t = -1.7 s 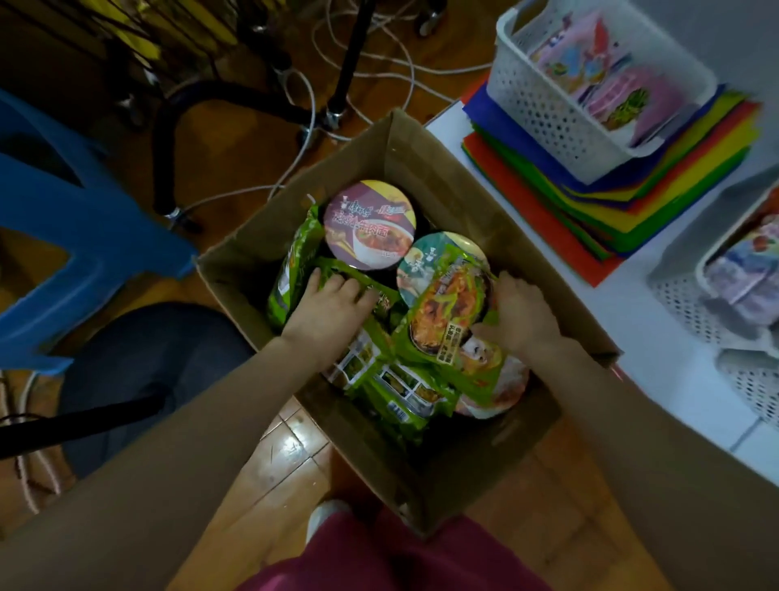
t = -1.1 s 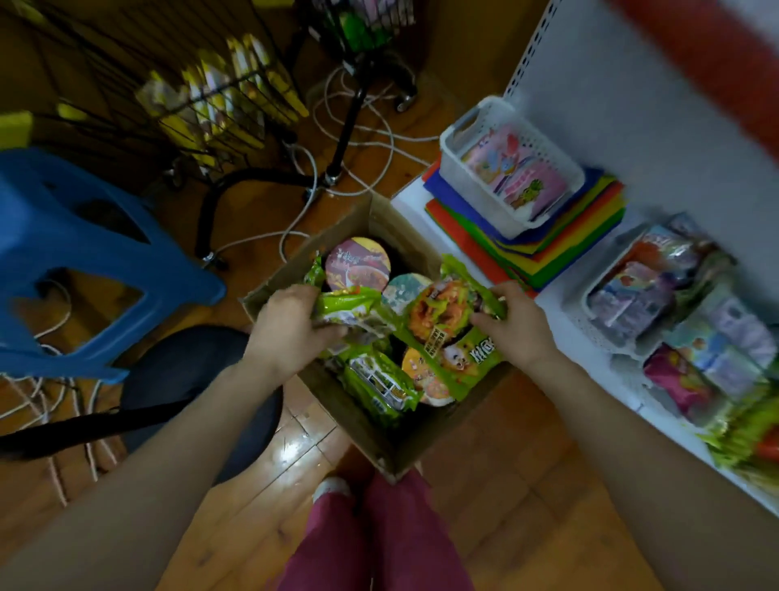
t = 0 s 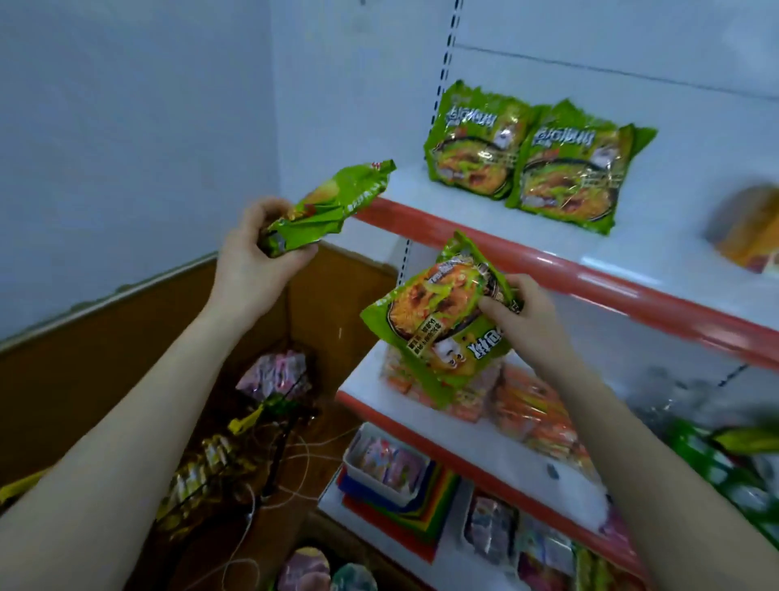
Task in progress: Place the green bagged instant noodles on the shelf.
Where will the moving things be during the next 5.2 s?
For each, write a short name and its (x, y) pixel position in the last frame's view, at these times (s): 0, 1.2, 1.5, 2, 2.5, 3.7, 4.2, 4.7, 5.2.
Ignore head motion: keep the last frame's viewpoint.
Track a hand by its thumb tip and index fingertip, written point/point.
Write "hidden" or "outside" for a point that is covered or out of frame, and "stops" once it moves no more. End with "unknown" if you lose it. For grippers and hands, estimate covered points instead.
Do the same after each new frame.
green instant noodle bag: (326, 208) (482, 189) (489, 180) (464, 190) (463, 185) (457, 169) (463, 107) (474, 133) (485, 134)
green instant noodle bag: (443, 319) (580, 174) (574, 165) (580, 151) (574, 168) (575, 183) (577, 176) (577, 176) (580, 170)
left hand: (317, 247)/(297, 213) (454, 217)/(458, 191) (497, 189)/(467, 186) (444, 162)/(413, 170) (436, 159)/(406, 174) (427, 150)/(415, 139) (452, 139)/(457, 135) (478, 163)/(468, 162) (484, 170)/(464, 180)
right hand: (478, 294)/(486, 285) (607, 153)/(626, 134) (600, 156)/(627, 143) (596, 144)/(628, 126) (569, 118)/(565, 101) (574, 137)/(576, 122) (573, 139)/(581, 120) (613, 168)/(649, 158) (593, 193)/(614, 197)

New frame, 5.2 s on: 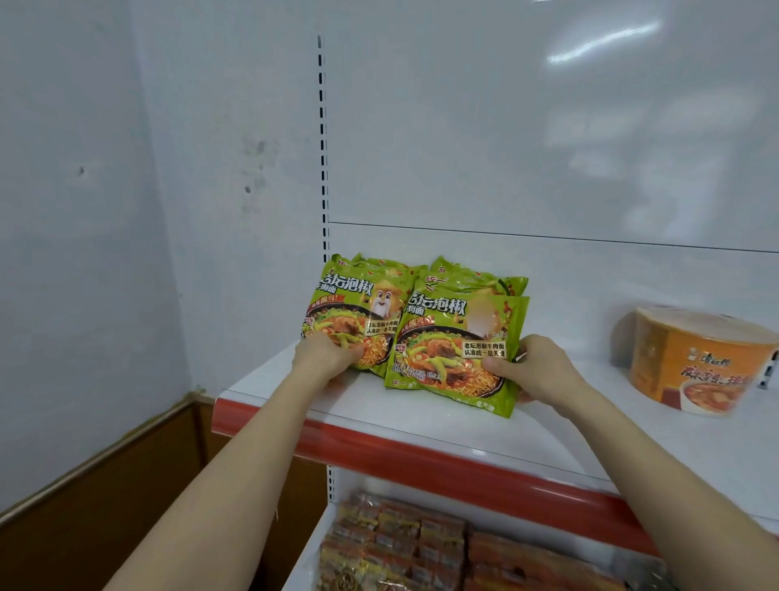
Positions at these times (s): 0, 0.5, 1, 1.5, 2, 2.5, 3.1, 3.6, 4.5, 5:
green instant noodle bag: (355, 316) (339, 317) (346, 316) (349, 313) (360, 310) stops
green instant noodle bag: (458, 342) (455, 334) (460, 340) (460, 337) (441, 382) stops
left hand: (367, 346)/(349, 358) (353, 341)/(335, 359) (361, 354)/(331, 338) (372, 355)/(356, 356) outside outside outside outside outside outside
right hand: (479, 360)/(501, 365) (474, 352)/(501, 351) (481, 357)/(510, 355) (508, 344)/(533, 331) (367, 512)/(372, 487) outside outside outside outside outside

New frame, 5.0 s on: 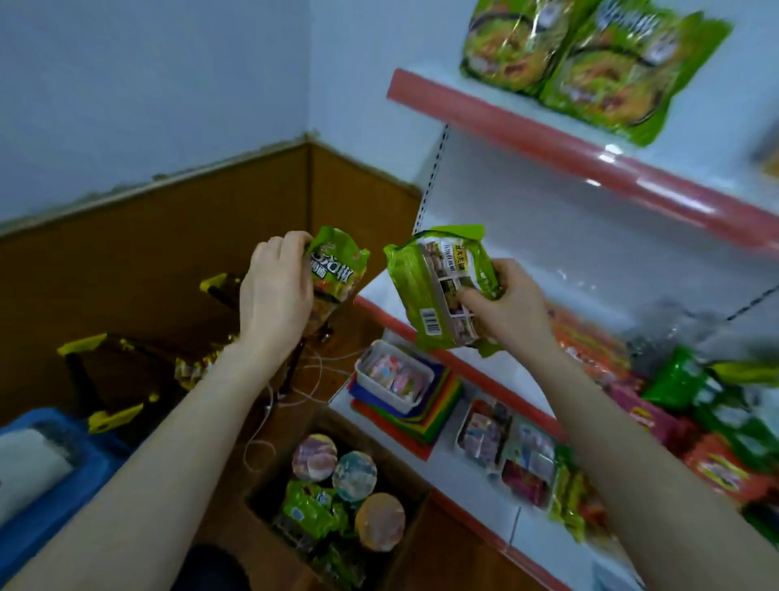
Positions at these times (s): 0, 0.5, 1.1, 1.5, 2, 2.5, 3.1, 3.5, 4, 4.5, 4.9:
green instant noodle bag: (331, 275) (438, 124) outside outside (504, 20) (499, 53) (492, 41) stops
green instant noodle bag: (443, 290) (621, 169) outside outside (694, 6) (692, 14) outside outside outside outside (645, 65)
left hand: (302, 245)/(304, 233) (424, 47)/(422, 31) outside outside outside outside outside outside outside (546, 68)/(514, 91) (535, 79)/(498, 110)
right hand: (463, 288)/(470, 270) (630, 174)/(645, 134) outside outside (688, 24)/outside (691, 20)/outside outside (730, 46)/outside outside/(676, 22) (716, 15)/(746, 11) (681, 56)/(705, 57)

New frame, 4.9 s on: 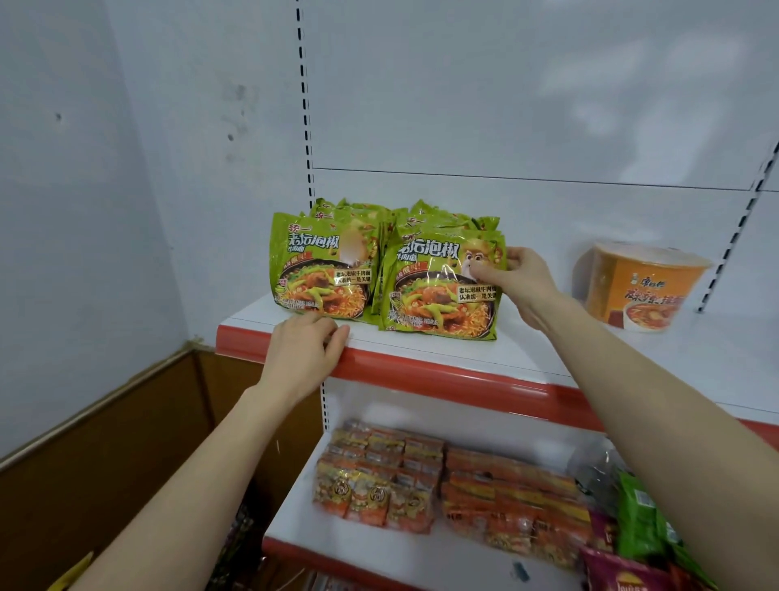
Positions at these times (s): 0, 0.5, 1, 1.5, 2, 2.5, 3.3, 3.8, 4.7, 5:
green instant noodle bag: (442, 280) (428, 279) (430, 282) (438, 298) stops
left hand: (347, 323)/(331, 342) (346, 322)/(330, 345) (346, 328)/(332, 338) (324, 540)/(311, 552) outside outside outside outside outside outside
right hand: (467, 269)/(489, 257) (448, 274)/(480, 245) (461, 278)/(489, 266) (363, 450)/(370, 439) outside outside outside outside outside outside

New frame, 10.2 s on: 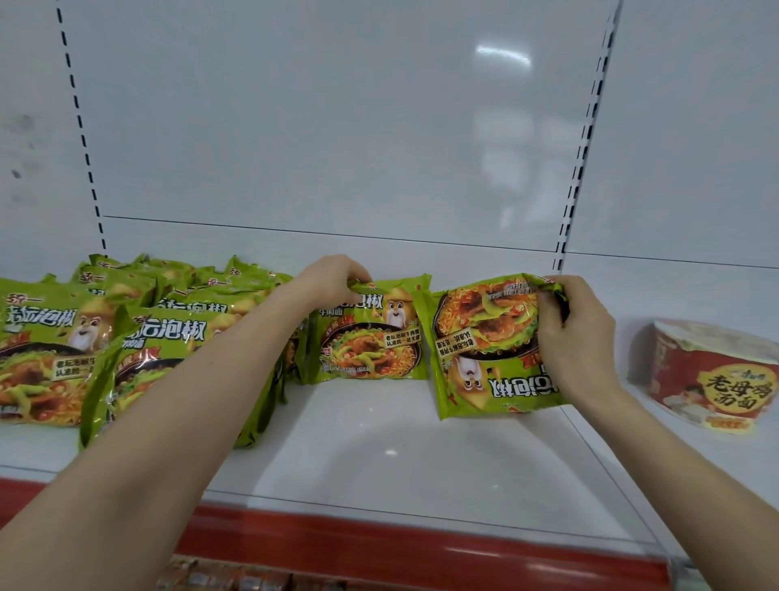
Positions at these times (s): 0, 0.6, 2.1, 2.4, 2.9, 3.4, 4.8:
green instant noodle bag: (368, 331) (337, 276) (337, 276) (337, 276) (337, 276) (337, 276) hidden
green instant noodle bag: (495, 346) (481, 342) (369, 328) (367, 329) (362, 334) (360, 334) hidden
left hand: (359, 294)/(368, 277) (385, 260)/(387, 246) (346, 425)/(307, 461) (344, 418)/(299, 468) (341, 426)/(296, 471) (339, 419)/(293, 469) unknown
right hand: (549, 291)/(537, 282) (531, 283)/(519, 276) (386, 278)/(385, 275) (392, 288)/(390, 288) (348, 320)/(381, 291) (357, 315)/(388, 283) outside

